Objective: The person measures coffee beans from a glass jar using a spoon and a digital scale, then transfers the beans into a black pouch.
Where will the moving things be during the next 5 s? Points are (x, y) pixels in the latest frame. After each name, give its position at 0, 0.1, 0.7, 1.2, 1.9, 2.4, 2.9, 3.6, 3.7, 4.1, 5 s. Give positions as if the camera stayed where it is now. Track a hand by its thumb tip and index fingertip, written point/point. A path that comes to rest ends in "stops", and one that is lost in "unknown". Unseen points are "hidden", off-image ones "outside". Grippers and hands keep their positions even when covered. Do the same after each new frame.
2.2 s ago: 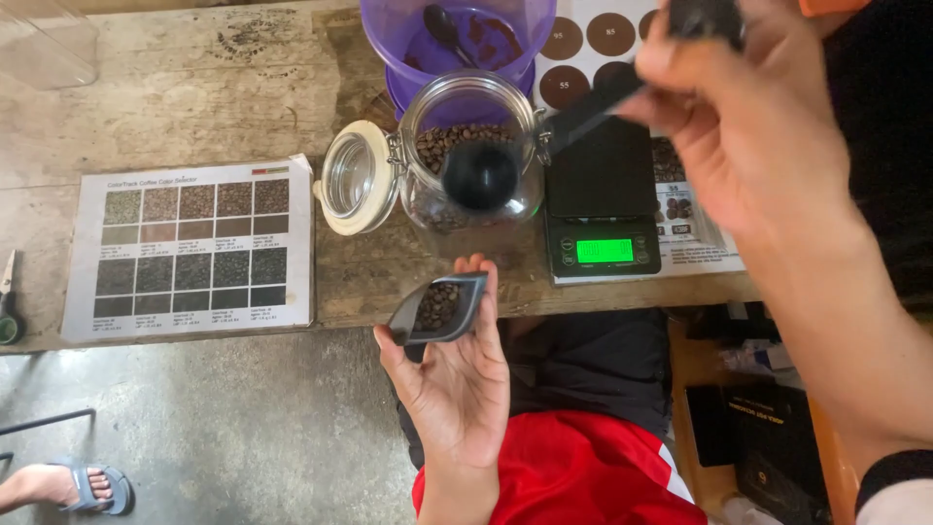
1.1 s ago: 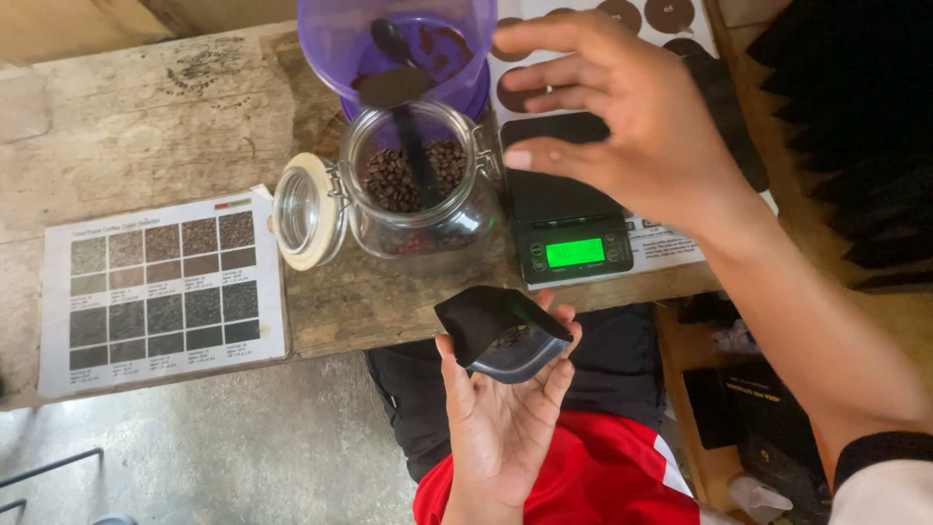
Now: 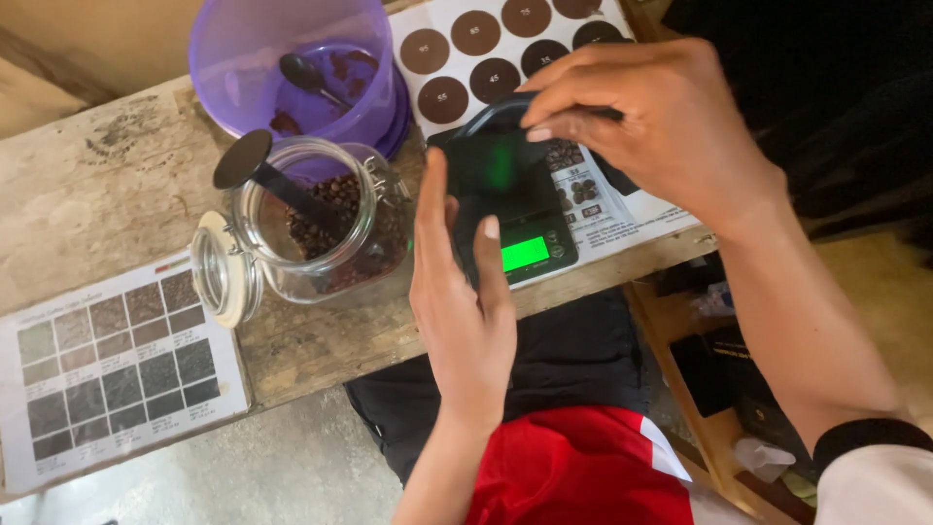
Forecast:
black pouch with coffee beans: (493, 163) (490, 162) (490, 154) (492, 151) (494, 150) (491, 150) (498, 157) (539, 206) (542, 227) (591, 252) (745, 301)
left hand: (480, 223)/(441, 165) (479, 201)/(430, 139) (483, 193)/(434, 133) (478, 187)/(425, 129) (477, 177)/(418, 118) (473, 149)/(416, 97) (481, 135)/(481, 122) (554, 184)/(558, 175) (567, 198)/(571, 190) (641, 248)/(632, 243) (908, 309)/(885, 308)
right hand: (527, 138)/(525, 121) (522, 135)/(522, 118) (524, 140)/(521, 106) (529, 135)/(523, 69) (539, 141)/(543, 52) (531, 139)/(536, 50) (528, 119)/(533, 90) (594, 187)/(609, 174) (607, 198)/(617, 186) (668, 237)/(666, 225) (766, 326)/(874, 280)

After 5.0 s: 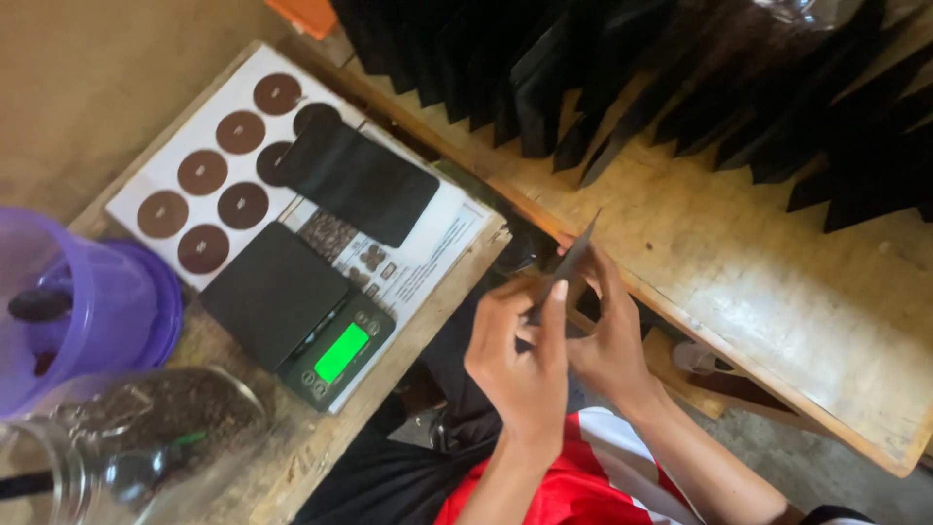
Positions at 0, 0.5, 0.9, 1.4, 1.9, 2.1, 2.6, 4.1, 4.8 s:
black pouch with coffee beans: (567, 267) (638, 224) (634, 183) (629, 167) (626, 162) (626, 162) (626, 162) hidden hidden
empty black pouch: (357, 178) (357, 178) (357, 178) (357, 178) (357, 178) (357, 178) (357, 178) (323, 204) (288, 459)
left hand: (559, 288)/(547, 294) (673, 247)/(673, 227) (644, 252)/(642, 237) (546, 254)/(544, 240) (533, 258)/(534, 244) (521, 268)/(524, 256) (424, 349)/(423, 337) (363, 412)/(362, 393) (178, 507)/(208, 513)
right hand: (525, 326)/(576, 242) (616, 244)/(672, 182) (625, 200)/(706, 139) (614, 183)/(695, 119) (615, 194)/(691, 133) (619, 201)/(674, 171) (352, 233)/(360, 196) (311, 266)/(314, 170) outside/(264, 374)

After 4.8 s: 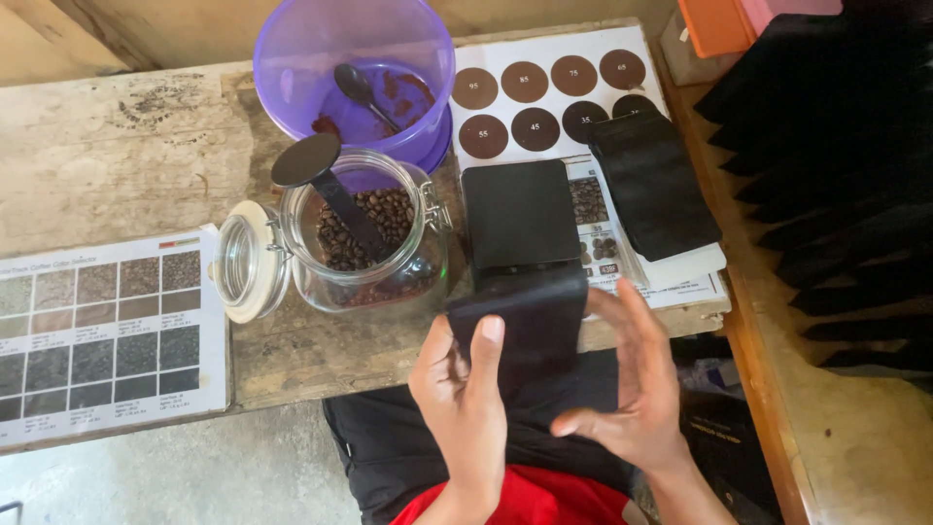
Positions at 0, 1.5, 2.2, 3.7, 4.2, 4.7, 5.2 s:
empty black pouch: (528, 347) (515, 411) (483, 448) (551, 333) (543, 325) (526, 317) (546, 308)
left hand: (491, 320)/(489, 341) (489, 408)/(470, 406) (460, 401)/(454, 419) (532, 409)/(525, 421) (545, 381)/(526, 403) (554, 372)/(526, 393) (557, 388)/(541, 400)
right hand: (563, 420)/(622, 280) (526, 418)/(529, 401) (494, 441)/(488, 392) (538, 420)/(585, 372) (557, 391)/(594, 359) (565, 382)/(590, 350) (561, 388)/(596, 352)

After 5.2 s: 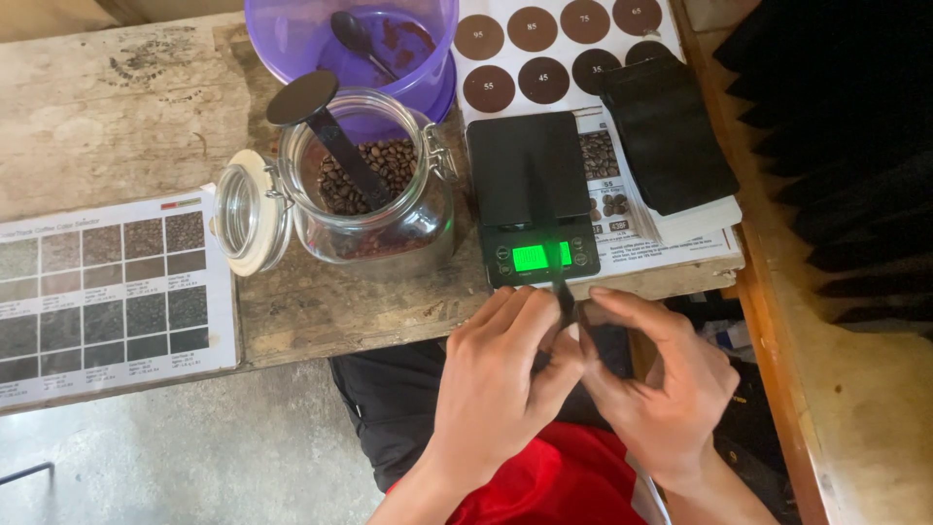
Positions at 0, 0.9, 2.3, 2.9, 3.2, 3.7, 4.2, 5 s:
empty black pouch: (554, 262) (576, 266) (592, 226) (604, 233) (604, 224) (614, 212) (618, 221) (586, 289)
left hand: (566, 329)/(549, 342) (576, 310)/(555, 300) (606, 294)/(623, 315) (621, 322)/(607, 320) (604, 312)/(600, 323) (600, 306)/(598, 326) (632, 314)/(634, 347) (548, 246)/(525, 163)
right hand: (570, 331)/(607, 293) (596, 303)/(619, 301) (643, 344)/(609, 312) (640, 359)/(609, 294) (648, 342)/(616, 271) (653, 341)/(618, 270) (707, 334)/(719, 332) (619, 373)/(640, 390)

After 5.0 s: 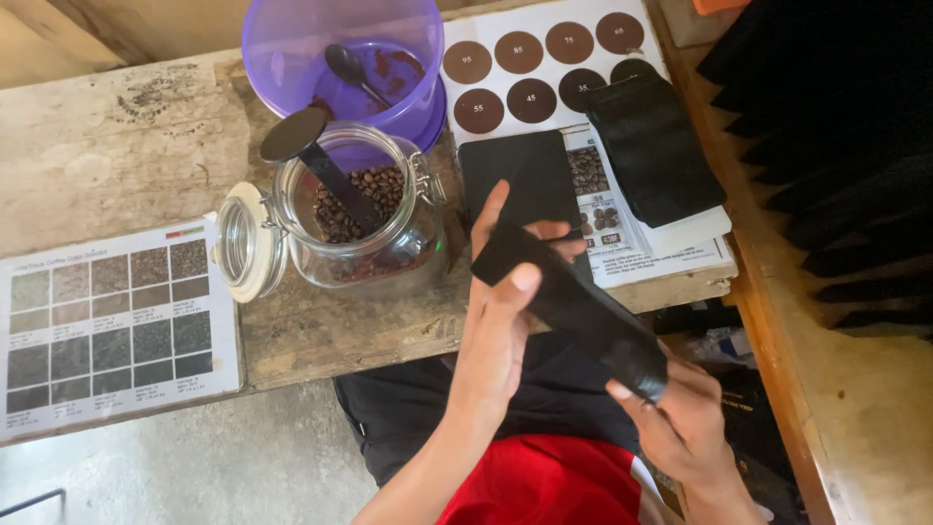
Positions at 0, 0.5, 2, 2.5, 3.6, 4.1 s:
empty black pouch: (571, 306) (612, 327) (586, 333) (592, 330) (578, 326) (581, 331)
left hand: (525, 270)/(507, 188) (498, 305)/(502, 266) (506, 304)/(484, 289) (499, 302)/(486, 301) stops
right hand: (610, 387)/(631, 404) (651, 378)/(661, 377) (632, 380)/(630, 349) (631, 379)/(619, 342) stops

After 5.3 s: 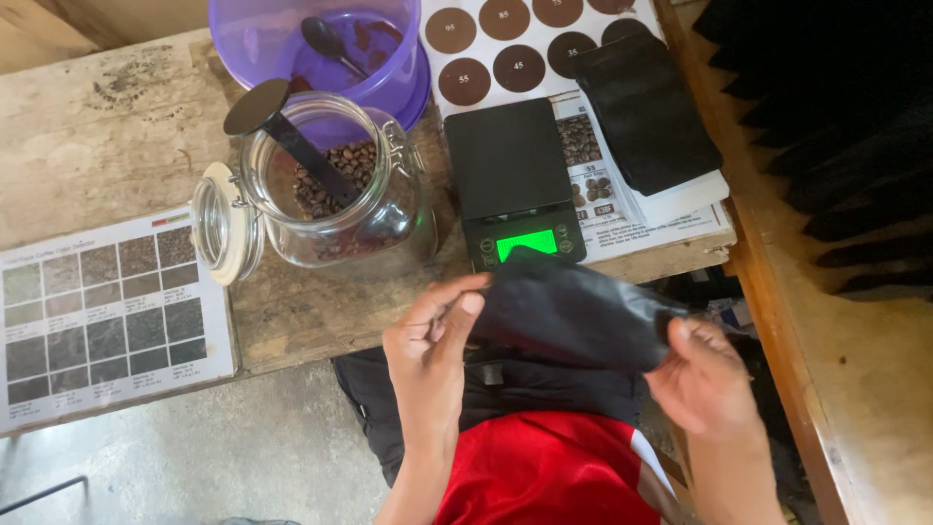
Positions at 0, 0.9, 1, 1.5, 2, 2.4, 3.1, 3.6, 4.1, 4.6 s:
empty black pouch: (574, 311) (573, 342) (573, 342) (569, 339) (562, 333) (555, 330) (556, 338) (561, 345) (547, 339) (519, 340)
left hand: (476, 295)/(486, 283) (501, 343)/(509, 347) (502, 340)/(506, 349) (482, 347)/(471, 342) (475, 338)/(479, 343) (466, 331)/(472, 331) (469, 338)/(466, 359) (465, 345)/(468, 339) (449, 355)/(447, 330) (425, 365)/(417, 361)
right hand: (671, 329)/(656, 327) (652, 329)/(641, 332) (652, 328)/(639, 333) (657, 338)/(629, 329) (642, 336)/(613, 326) (637, 335)/(608, 330) (636, 356)/(630, 375) (642, 367)/(665, 386) (630, 358)/(648, 381) (601, 343)/(619, 366)

